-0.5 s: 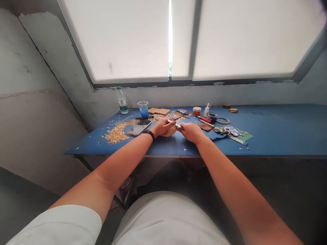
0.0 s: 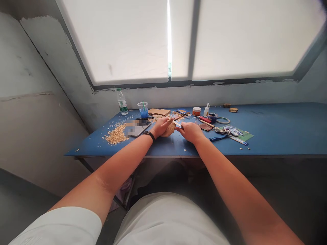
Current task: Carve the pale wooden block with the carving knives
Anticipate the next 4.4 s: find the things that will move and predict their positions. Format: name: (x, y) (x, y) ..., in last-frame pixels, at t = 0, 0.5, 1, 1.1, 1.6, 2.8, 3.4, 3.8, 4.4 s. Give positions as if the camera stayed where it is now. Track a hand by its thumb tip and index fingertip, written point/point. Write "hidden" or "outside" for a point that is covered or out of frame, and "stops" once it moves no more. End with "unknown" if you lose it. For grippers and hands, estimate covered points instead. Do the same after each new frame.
right hand: (175, 128)/(182, 130) (176, 128)/(181, 130) (177, 127)/(183, 129) (177, 127)/(183, 129) (175, 127)/(178, 127) (172, 129)/(181, 127) (172, 132)/(179, 130) stops

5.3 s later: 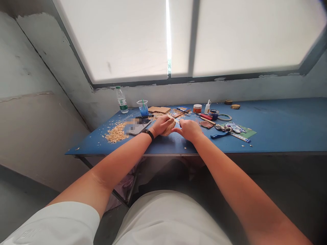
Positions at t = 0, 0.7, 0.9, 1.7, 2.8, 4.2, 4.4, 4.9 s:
pale wooden block: (170, 127) (170, 130) (169, 128) (169, 129) (170, 129) (165, 130) stops
red-handled carving knife: (179, 122) (177, 125) (177, 122) (178, 125) (179, 123) (167, 118) stops
right hand: (171, 129)/(181, 127) (170, 129)/(179, 127) (170, 128)/(180, 127) (171, 127)/(180, 127) (171, 127)/(181, 127) (168, 123)/(171, 120) (170, 121)/(172, 120) (168, 122)/(173, 121)

